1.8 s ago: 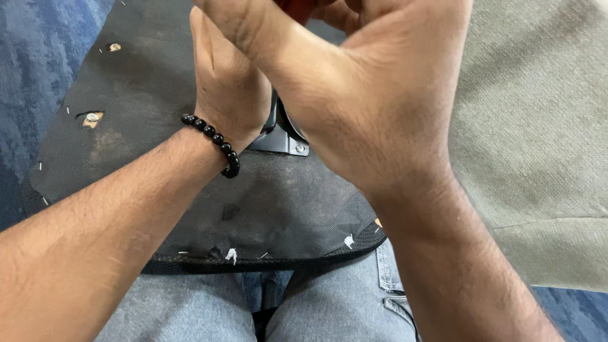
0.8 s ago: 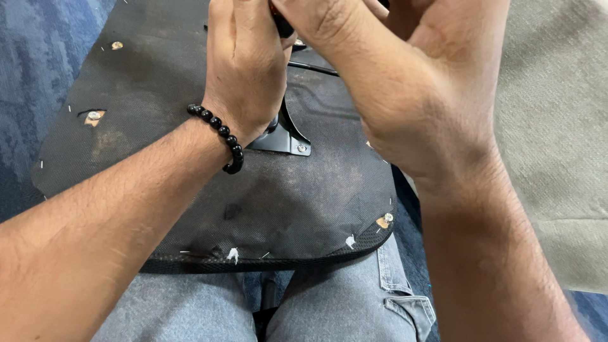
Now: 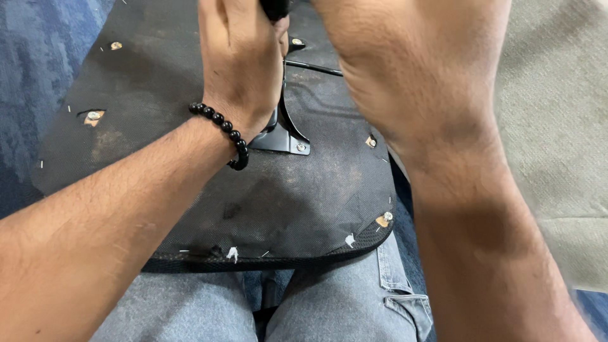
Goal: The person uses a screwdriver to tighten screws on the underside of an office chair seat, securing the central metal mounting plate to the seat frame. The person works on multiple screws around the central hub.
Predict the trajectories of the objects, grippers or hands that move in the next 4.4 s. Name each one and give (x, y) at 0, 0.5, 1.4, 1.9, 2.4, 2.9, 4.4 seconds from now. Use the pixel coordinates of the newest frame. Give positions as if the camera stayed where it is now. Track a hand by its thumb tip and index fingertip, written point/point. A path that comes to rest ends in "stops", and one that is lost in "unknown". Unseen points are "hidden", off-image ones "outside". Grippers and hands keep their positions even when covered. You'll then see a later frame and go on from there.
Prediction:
red and black screwdriver: (275, 9) (288, 14) (281, 0) (285, 3) (289, 6) (279, 4) (265, 6)
left hand: outside/(275, 38) outside/(279, 39) outside/(265, 46) (273, 22)/(295, 35) (264, 10)/(276, 56) outside/(263, 55) outside/(254, 40)
right hand: outside/(333, 15) outside/(342, 11) (334, 0)/(332, 24) outside/(299, 3) outside unknown

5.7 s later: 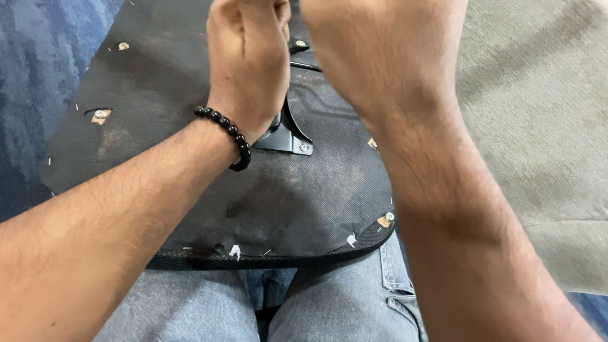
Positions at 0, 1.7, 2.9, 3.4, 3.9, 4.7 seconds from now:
red and black screwdriver: hidden (281, 14) hidden hidden hidden (251, 94)
left hand: outside/(264, 53) outside/(272, 49) (263, 39)/(274, 42) (269, 23)/(273, 50) outside/(279, 37) (250, 72)/(277, 92)

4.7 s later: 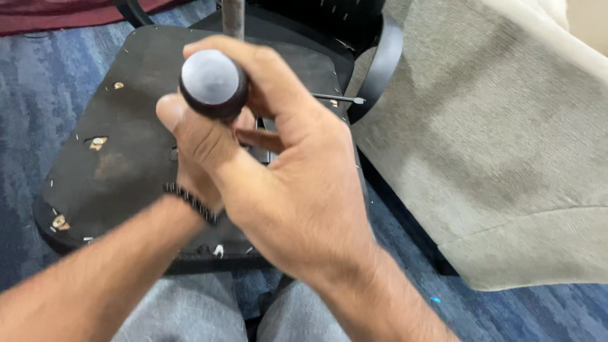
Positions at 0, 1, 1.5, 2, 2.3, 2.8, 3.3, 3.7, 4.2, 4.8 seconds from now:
red and black screwdriver: (217, 95) (267, 226) (260, 228) (246, 215) (255, 221) (253, 206) (248, 214) (246, 219) (246, 207) (261, 203)
left hand: (220, 84)/(245, 101) (260, 174)/(251, 172) (260, 174)/(251, 165) (241, 157)/(239, 156) (238, 157)/(240, 157) (241, 162)/(244, 161) (232, 160)/(241, 161) (225, 158)/(236, 163) stops
right hand: (188, 136)/(204, 81) (255, 228)/(275, 233) (251, 231)/(274, 230) (240, 221)/(239, 240) (259, 202)/(238, 227) (249, 212)/(267, 214) (256, 193)/(255, 219) (247, 192)/(228, 217) (253, 195)/(238, 212) (262, 208)/(264, 230)

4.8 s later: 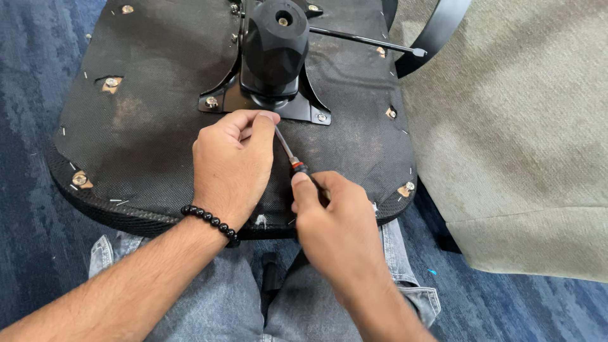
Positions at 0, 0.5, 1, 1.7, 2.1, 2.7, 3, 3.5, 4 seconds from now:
red and black screwdriver: (299, 171) (290, 179) (291, 171) (298, 139) (277, 68) (229, 5) (239, 19) (229, 10) (213, 4)
left hand: (264, 117)/(273, 118) (260, 112)/(269, 117) (203, 104)/(199, 80) (226, 116)/(217, 100) (224, 116)/(203, 79) (215, 107)/(209, 95) (213, 106)/(208, 97) (212, 106)/(209, 97) (216, 100)/(205, 95)
right hand: (301, 178)/(299, 201) (299, 173)/(284, 180) (291, 170)/(284, 201) (298, 167)/(305, 139) (284, 76)/(297, 37) (213, 2)/outside (218, 4)/outside outside outside

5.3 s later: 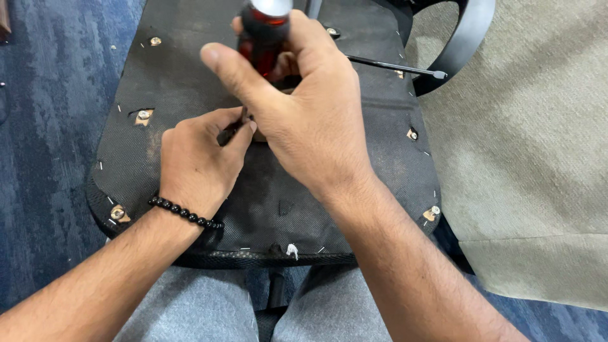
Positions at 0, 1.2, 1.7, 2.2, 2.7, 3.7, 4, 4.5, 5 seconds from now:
red and black screwdriver: (260, 52) (249, 51) (245, 58) (243, 55) (263, 51) (257, 49) (230, 49) (263, 46) (249, 45)
left hand: (250, 124)/(246, 113) (251, 123)/(248, 117) (252, 122)/(242, 122) (249, 120)/(237, 124) (244, 124)/(243, 114) (256, 125)/(245, 122) (246, 129)/(240, 127) (252, 125)/(247, 116) (258, 115)/(238, 121)
right hand: (219, 65)/(243, 38) (234, 81)/(239, 45) (228, 87)/(248, 62) (218, 87)/(241, 65) (238, 78)/(254, 54) (233, 85)/(243, 60) (222, 89)/(229, 50) (249, 74)/(252, 49) (239, 74)/(250, 44)

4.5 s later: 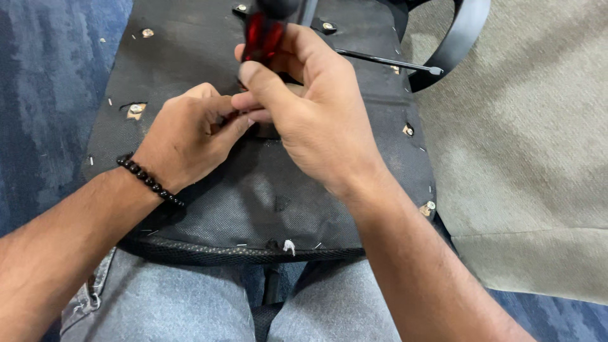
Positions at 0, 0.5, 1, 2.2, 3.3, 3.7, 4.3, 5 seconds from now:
red and black screwdriver: (262, 40) (247, 38) (244, 38) (257, 40) (254, 46) (258, 47) (275, 46) (270, 40)
left hand: (249, 120)/(245, 112) (256, 111)/(235, 116) (257, 109)/(246, 109) (258, 108)/(249, 108) (249, 104)/(240, 111) (252, 107)/(245, 111) (255, 112)/(244, 110) (249, 112)/(243, 110)
right hand: (250, 67)/(251, 42) (239, 68)/(249, 37) (224, 64)/(238, 41) (238, 72)/(244, 43) (240, 79)/(254, 38) (234, 75)/(243, 45) (233, 59)/(260, 44) (231, 56)/(253, 39)

